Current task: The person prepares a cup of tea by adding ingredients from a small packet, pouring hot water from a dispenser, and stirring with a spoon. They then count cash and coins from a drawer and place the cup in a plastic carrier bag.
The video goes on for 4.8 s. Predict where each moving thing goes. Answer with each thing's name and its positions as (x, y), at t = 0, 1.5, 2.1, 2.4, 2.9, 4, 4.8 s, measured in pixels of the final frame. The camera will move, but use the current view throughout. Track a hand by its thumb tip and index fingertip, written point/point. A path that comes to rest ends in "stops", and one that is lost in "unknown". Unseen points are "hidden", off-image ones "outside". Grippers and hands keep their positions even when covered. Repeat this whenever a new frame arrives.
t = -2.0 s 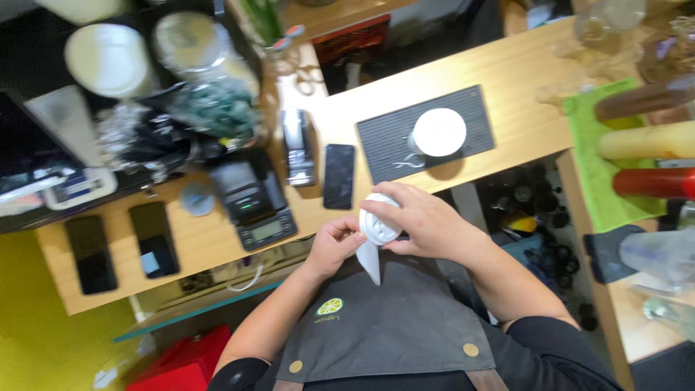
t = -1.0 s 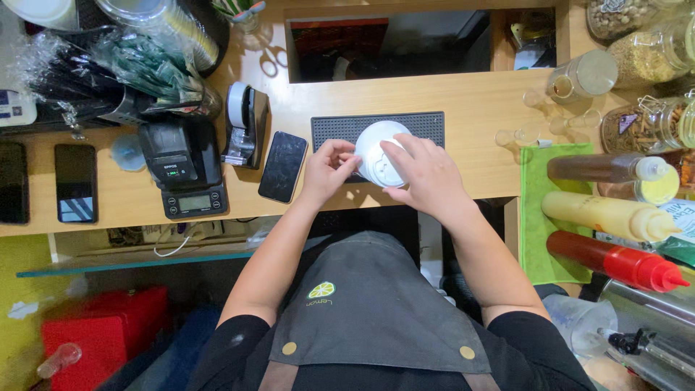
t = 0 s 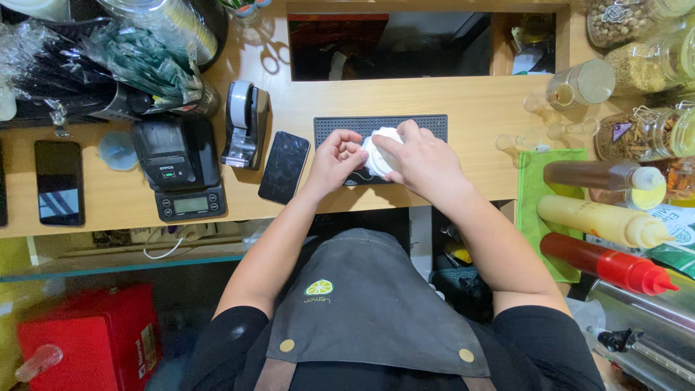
white plastic cup lid: (383, 150) (389, 147) (385, 143) (363, 151) stops
left hand: (364, 155)/(359, 140) (385, 173)/(380, 125) (366, 159)/(365, 132) (277, 180)/(276, 166) (218, 170)/(235, 169) (275, 164)/(279, 155) (361, 126)/(356, 129)
right hand: (389, 181)/(374, 138) (401, 169)/(405, 135) (408, 148)/(404, 132) (341, 168)/(329, 158) (225, 152)/(221, 146) (333, 228)/(336, 219) (390, 158)/(399, 153)

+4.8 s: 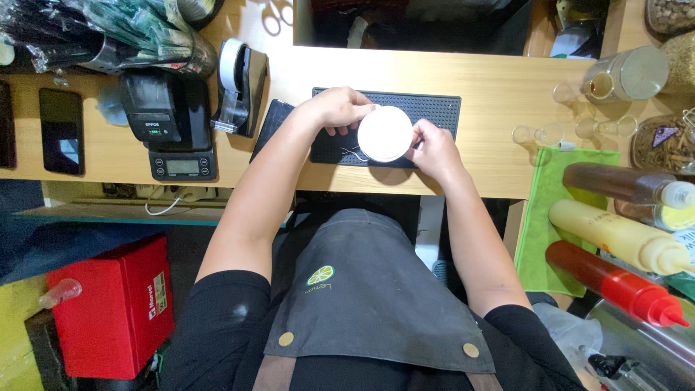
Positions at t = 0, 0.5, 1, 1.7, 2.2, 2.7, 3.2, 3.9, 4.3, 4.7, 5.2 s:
white drawer with teal front: (136, 206) (136, 206) (136, 206) (136, 206) (136, 206) (136, 206) (136, 206) (136, 206) (97, 216) (142, 204) (144, 201)
white and purple packet: hidden hidden hidden hidden hidden hidden hidden hidden hidden (122, 190) (140, 203)
left hand: (373, 109)/(369, 111) (348, 118)/(365, 107) (222, 137)/(245, 138) (235, 147)/(241, 147) (316, 142)/(326, 130) (391, 138)/(383, 135) (403, 110)/(405, 126) (268, 185)/(285, 181) (173, 234)/(164, 221) (163, 199)/(167, 195) (126, 194)/(126, 188)
right hand: (401, 147)/(412, 143) (374, 172)/(373, 166) (243, 141)/(234, 124) (222, 250)/(208, 233) (301, 231)/(295, 219) (343, 199)/(346, 178) (340, 199)/(341, 171) (319, 200)/(308, 189) (218, 237)/(205, 217) (217, 240)/(216, 232) (179, 228)/(175, 219)

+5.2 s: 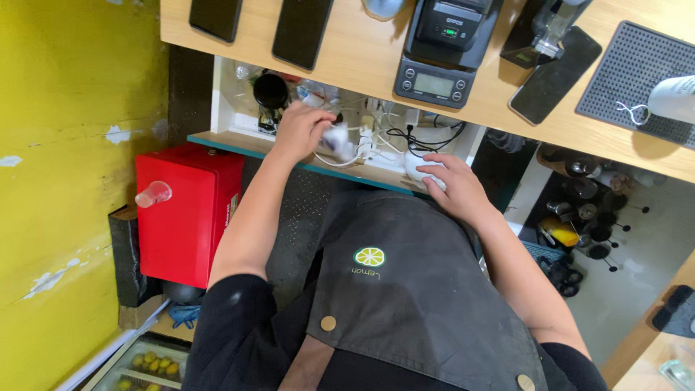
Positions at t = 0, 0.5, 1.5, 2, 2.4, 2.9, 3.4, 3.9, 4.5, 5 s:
white and purple packet: (338, 139) (312, 110) (324, 120) stops
folded pack of plastic bags: (421, 166) (421, 166) (348, 163) (398, 193) (422, 194) (415, 184) (412, 192) (410, 190) (410, 186) (407, 182)
left hand: (330, 126)/(331, 119) (341, 135)/(350, 129) (338, 158)/(340, 155) (408, 180)/(421, 170) (413, 197)/(427, 181) (411, 189)/(427, 172) (403, 193)/(415, 180) (405, 193)/(420, 179) (407, 191)/(418, 176) (402, 183)/(413, 171)
right hand: (425, 182)/(418, 170) (384, 171)/(378, 162) (387, 171)/(371, 156) (429, 201)/(438, 194) (465, 196)/(463, 190) (446, 189)/(446, 180) (450, 189)/(440, 185) (451, 190)/(450, 186) (452, 189)/(451, 178) (477, 169)/(481, 175)

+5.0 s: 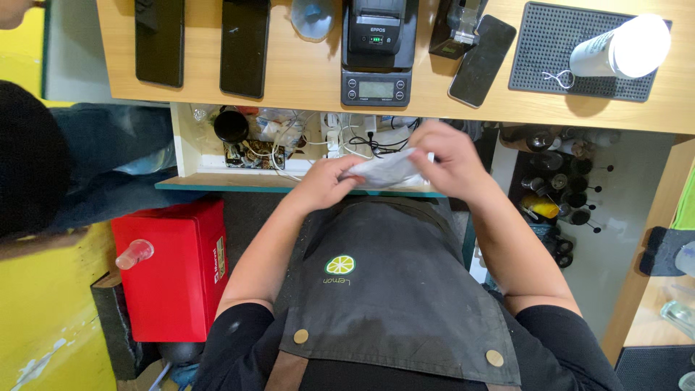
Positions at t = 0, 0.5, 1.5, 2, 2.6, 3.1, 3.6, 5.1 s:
folded pack of plastic bags: (375, 175) (412, 157) stops
clear plastic carrier bag: (393, 166) (463, 137) (573, 161) (582, 165) (565, 151) (565, 181) (540, 190) (591, 115)
left hand: (357, 180)/(365, 166) (338, 175)/(337, 146) (522, 181)/(518, 181) (587, 176)/(570, 180) (550, 142)/(547, 138) (544, 201)/(541, 190) (534, 192)/(534, 184) (561, 118)/(592, 85)
right hand: (413, 154)/(421, 158) (546, 113)/(523, 120) (639, 157)/(647, 157) (588, 175)/(594, 175) (587, 171)/(593, 152) (579, 165)/(587, 158) (538, 172)/(545, 178) (659, 119)/(682, 70)

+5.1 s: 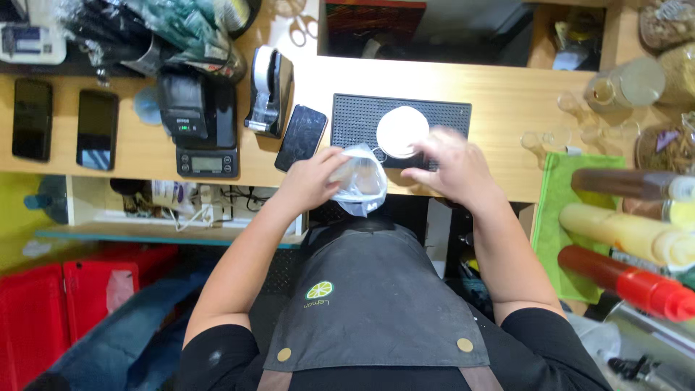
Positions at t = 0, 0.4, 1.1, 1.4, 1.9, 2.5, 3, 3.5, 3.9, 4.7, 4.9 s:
white plastic cup lid: (403, 131) (413, 116) (394, 126) (391, 121) (383, 115) (384, 116) (385, 114) (386, 108) (391, 112) (342, 96) (342, 96)
white paper cup: (401, 138) (409, 124) (392, 138) (387, 132) (382, 122) (383, 123) (383, 121) (384, 114) (389, 118) (342, 105) (342, 105)
clear plastic carrier bag: (361, 180) (369, 148) (387, 153) (376, 131) (382, 117) (395, 109) (386, 112) (391, 108) (395, 106) (356, 98) (356, 98)
left hand: (338, 184)/(349, 156) (348, 152)/(355, 121) (377, 139)/(382, 109) (370, 146)/(355, 127) (392, 139)/(384, 130) (370, 130)/(366, 112) (366, 113)/(363, 95) (369, 119)/(369, 94) (385, 125)/(386, 88) (150, 27)/(146, 25) (123, 14)/(123, 14)
right hand: (402, 183)/(402, 143) (411, 141)/(404, 85) (388, 156)/(388, 98) (399, 155)/(380, 108) (401, 139)/(370, 110) (421, 116)/(455, 103) (419, 101)/(442, 104) (417, 114)/(420, 81) (426, 91)/(427, 71) (337, 164)/(326, 147) (256, 181)/(245, 169)

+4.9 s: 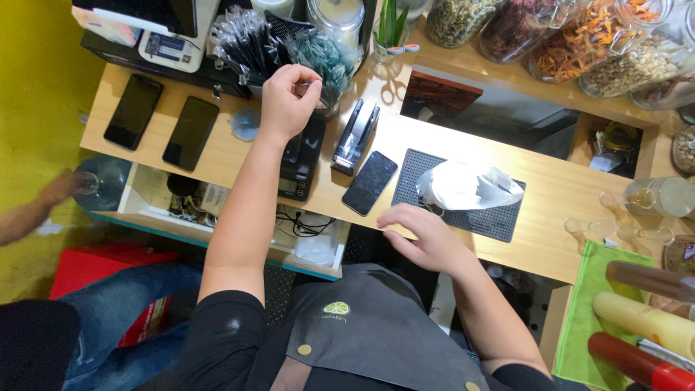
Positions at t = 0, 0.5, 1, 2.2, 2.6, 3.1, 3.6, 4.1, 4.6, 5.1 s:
thin green wrapped straw: (319, 96) (312, 90) (446, 154) hidden hidden hidden hidden hidden hidden hidden
banknotes: hidden hidden hidden (574, 33) (593, 40) (281, 229) (170, 232) (163, 173) (132, 159) (132, 195)
black cash drawer tray: (163, 68) (163, 68) (163, 68) (163, 68) (163, 68) (163, 68) (163, 68) (163, 68) (189, 119) (137, 129)
small metal key: (216, 91) (216, 91) (216, 91) hidden hidden hidden (221, 79) (210, 77) hidden hidden
left hand: (317, 83)/(316, 83) (317, 96)/(314, 86) (331, 114)/(324, 97) (433, 196)/(431, 183) (402, 198)/(402, 186) (282, 234)/(286, 221) (164, 230)/(171, 218) (157, 173)/(167, 163) (126, 161)/(138, 150) (127, 185)/(134, 182)
right hand: (391, 234)/(385, 222) (317, 105)/(318, 90) (504, 181)/(511, 173) (620, 48)/(593, 50) (586, 58)/(592, 47) (300, 207)/(297, 207) (235, 80)/(226, 90) (219, 77)/(223, 94) (233, 160)/(238, 181) (142, 204)/(154, 186)

